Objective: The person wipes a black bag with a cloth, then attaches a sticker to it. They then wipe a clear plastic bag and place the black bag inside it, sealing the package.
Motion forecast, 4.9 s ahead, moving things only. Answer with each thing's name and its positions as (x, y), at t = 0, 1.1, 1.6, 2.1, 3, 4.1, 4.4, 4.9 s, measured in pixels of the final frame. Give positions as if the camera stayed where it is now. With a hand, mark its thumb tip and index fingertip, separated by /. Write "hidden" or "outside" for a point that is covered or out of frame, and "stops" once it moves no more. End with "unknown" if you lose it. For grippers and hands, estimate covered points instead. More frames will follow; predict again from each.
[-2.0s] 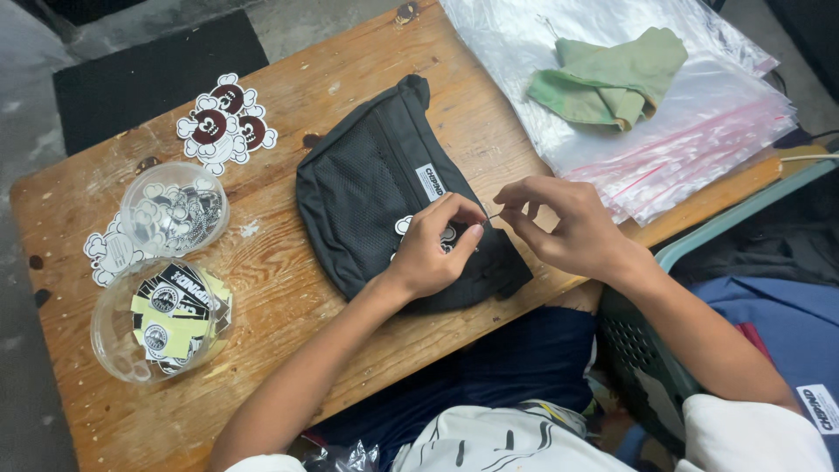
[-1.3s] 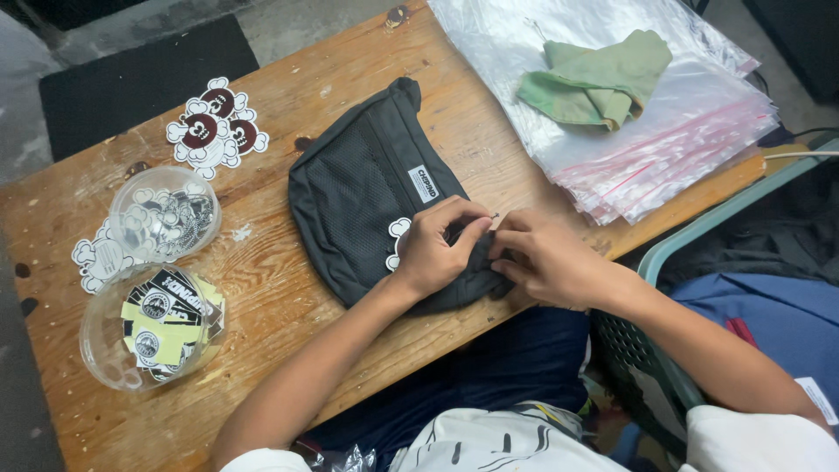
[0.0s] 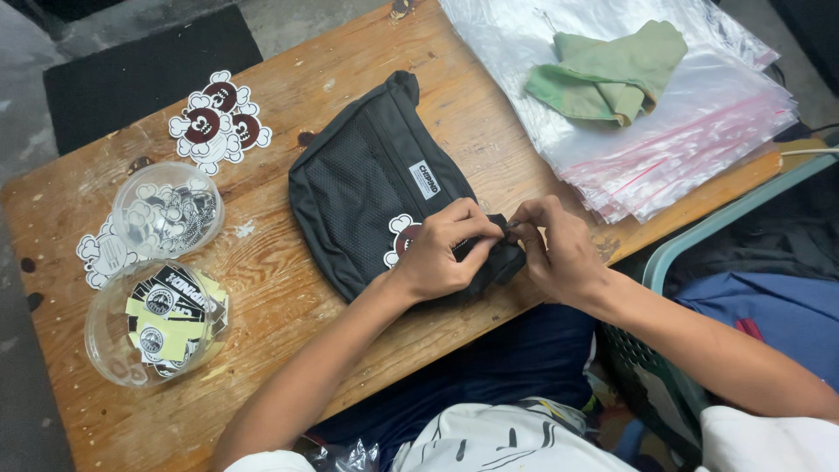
skull-and-crossbones hang tag: (412, 241) (416, 245) (415, 247) (417, 249) (413, 250) (445, 255) stops
left hand: (492, 236)/(506, 238) (501, 232)/(500, 241) (500, 229)/(500, 241) (462, 198)/(495, 202) (452, 198)/(484, 196) (464, 249)/(470, 245) (462, 243)/(466, 245) (456, 237)/(459, 240)
right hand: (517, 223)/(517, 221) (504, 259)/(519, 246) (507, 243)/(509, 246) (518, 233)/(520, 241) (479, 255)/(490, 245) (478, 233)/(494, 253) (481, 228)/(497, 247) (491, 231)/(487, 238)

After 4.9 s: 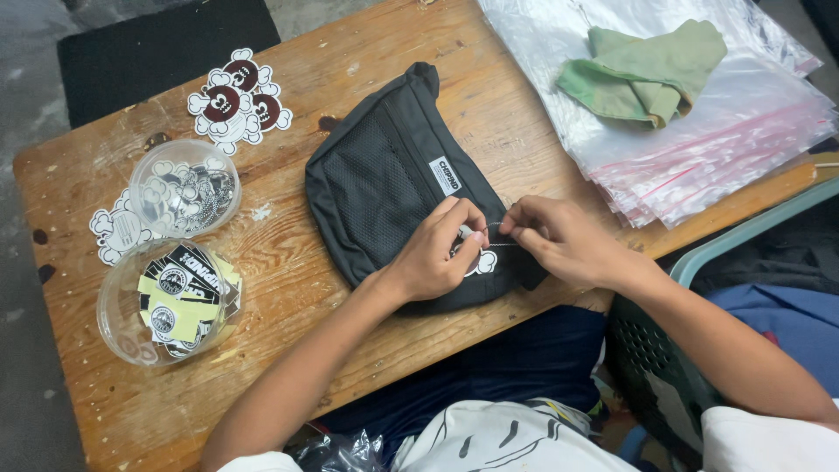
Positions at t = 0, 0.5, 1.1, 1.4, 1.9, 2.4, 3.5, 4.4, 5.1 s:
left hand: (479, 233)/(481, 236) (484, 229)/(488, 231) (496, 226)/(495, 229) (496, 229)/(494, 234) (498, 231)/(501, 238) (493, 235)/(494, 236) (487, 223)/(489, 234) (493, 230)/(496, 231) (490, 230)/(493, 233)
right hand: (513, 229)/(508, 235) (504, 225)/(504, 197) (502, 225)/(513, 198) (508, 227)/(513, 213) (508, 231)/(517, 217) (501, 232)/(498, 225) (511, 222)/(516, 224) (505, 225)/(510, 229) (499, 230)/(507, 229)

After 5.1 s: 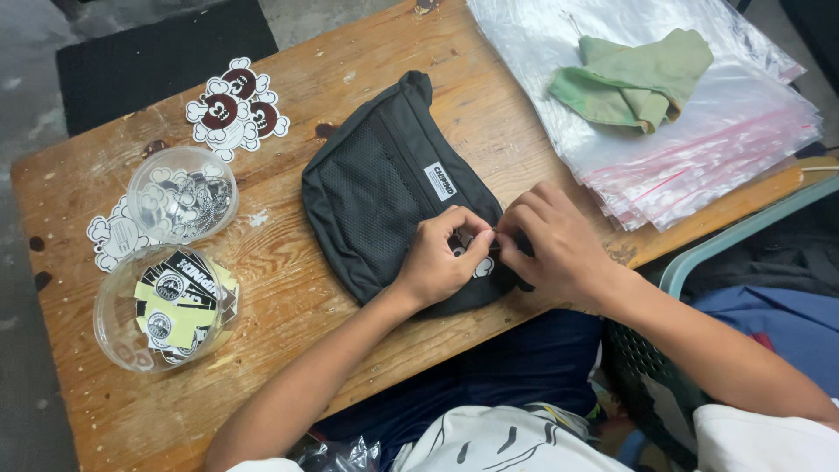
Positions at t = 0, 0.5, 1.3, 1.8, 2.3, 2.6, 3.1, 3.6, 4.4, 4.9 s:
black pouch bag: (396, 194) (395, 191) (396, 193) (395, 195) (396, 196) (397, 195) (385, 218) (404, 222) outside outside
skull-and-crossbones hang tag: (464, 248) (466, 247) (466, 247) (466, 248) (467, 252) (469, 253) (437, 259) (418, 284) outside outside
left hand: (488, 234)/(491, 237) (489, 233)/(489, 237) (487, 230)/(487, 239) (493, 228)/(495, 238) (488, 231)/(490, 241) (494, 241)/(496, 241) (442, 290)/(432, 254) (404, 374)/(392, 341) outside (818, 338)/(826, 313)
right hand: (496, 233)/(504, 232) (502, 241)/(503, 232) (494, 241)/(499, 230) (507, 235)/(506, 233) (508, 244)/(511, 240) (510, 248)/(513, 243) (425, 195)/(426, 175) (425, 128)/(455, 110) outside outside

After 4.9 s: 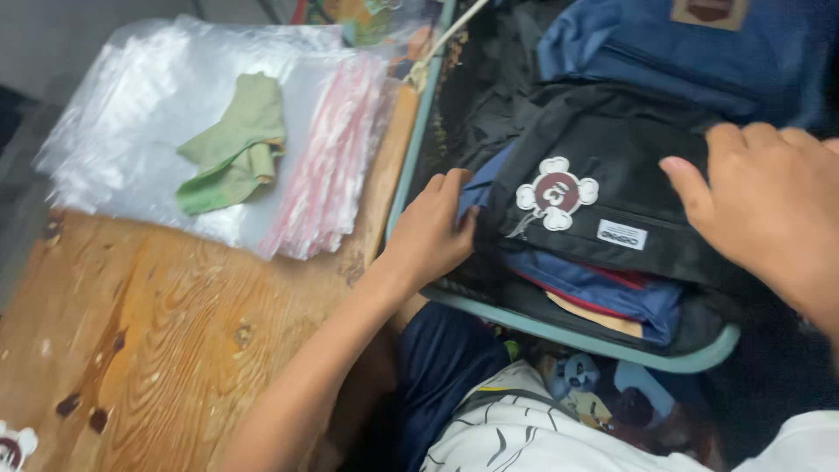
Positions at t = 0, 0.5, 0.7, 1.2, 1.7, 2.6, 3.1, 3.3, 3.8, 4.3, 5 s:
black pouch bag: (629, 184) (535, 147) stops
skull-and-crossbones hang tag: (557, 194) (530, 207) (520, 212) stops
green cloth: (236, 147) (224, 158) (235, 149) (198, 99) (162, 341) outside (131, 396) (61, 370) (150, 377) (173, 337) (269, 379)
clear plastic zip bag: hidden (240, 169) (233, 169) (195, 180) (148, 349) (133, 390) (130, 399) (146, 385) (137, 394) (152, 384) (147, 391)
left hand: (471, 212)/(466, 187) (228, 241)/(231, 241) (246, 233)/(244, 222) (178, 230)/(179, 232) (186, 457)/(179, 449) outside/(92, 453) outside (221, 469)/outside outside outside/(138, 449) outside/(127, 455)
right hand: (667, 171)/(728, 166) (213, 168)/(204, 118) (231, 143)/(234, 132) (195, 98)/(179, 88) (169, 353)/(98, 349) outside (117, 426)/(76, 431) (26, 392)/(19, 385) (167, 406)/(85, 418) (181, 362)/(126, 349) (292, 403)/(208, 400)

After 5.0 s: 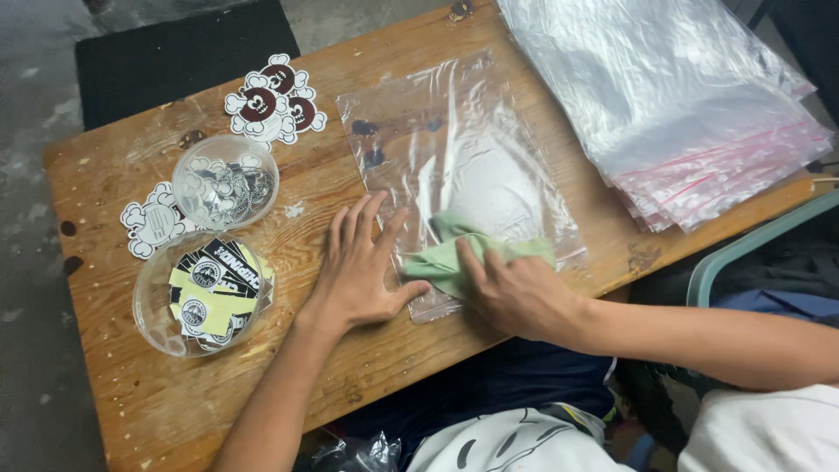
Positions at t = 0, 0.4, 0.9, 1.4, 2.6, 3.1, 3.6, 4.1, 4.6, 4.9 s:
green cloth: (469, 257) (518, 187) (412, 273) (347, 91) (530, 304) (669, 111) (683, 93) (532, 128) (404, 233) (420, 341)
clear plastic zip bag: (459, 184) (448, 184) (451, 174) (453, 179) (460, 190) (503, 248) (458, 203) (515, 207) (466, 197) (460, 188)
left hand: (434, 289)/(404, 208) (396, 236)/(402, 212) (417, 283)/(397, 199) (425, 308)/(381, 192) (416, 285)/(412, 221) (414, 223)/(427, 249) (361, 141)/(389, 147) (442, 205)/(427, 165) (384, 218)/(389, 175) (379, 215)/(379, 164)
right hand: (501, 295)/(464, 230) (530, 234)/(528, 183) (425, 309)/(392, 275) (350, 103)/(353, 86) (557, 322)/(512, 289) (701, 119)/(689, 108) (725, 70)/(690, 79) (551, 131)/(545, 146) (428, 272)/(394, 236) (457, 344)/(415, 330)

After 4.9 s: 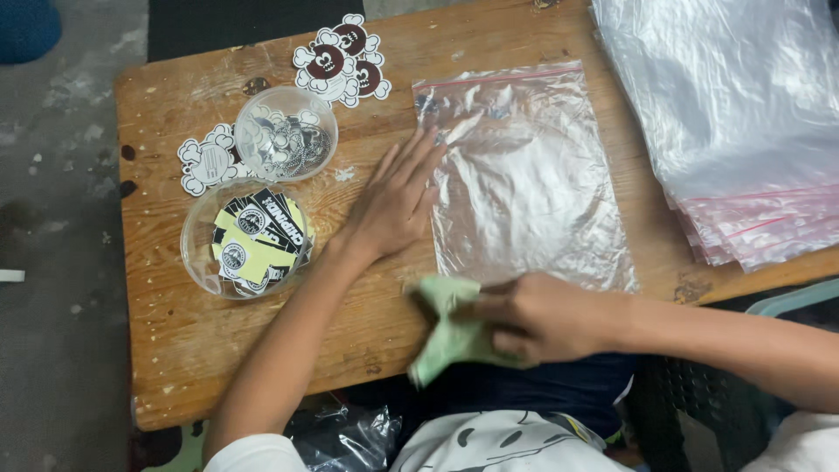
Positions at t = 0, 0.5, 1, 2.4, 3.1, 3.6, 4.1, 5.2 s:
green cloth: (456, 328) (419, 105) (495, 98) (590, 225) (456, 173) (544, 129) (779, 122) (735, 114)
clear plastic zip bag: (522, 184) (525, 183) (524, 194) (515, 194) (522, 193) (525, 191) (536, 193) (513, 166)
left hand: (434, 196)/(444, 144) (466, 297)/(451, 169) (468, 275)/(458, 191) (460, 229)/(457, 192) (462, 292)/(452, 167) (463, 277)/(463, 181) (479, 251)/(491, 225) (487, 298)/(475, 277)
right hand: (494, 338)/(452, 316) (431, 132)/(423, 109) (517, 142)/(509, 107) (595, 270)/(592, 219) (450, 215)/(445, 187) (541, 162)/(550, 147) (801, 146)/(792, 106) (590, 226)/(590, 225)

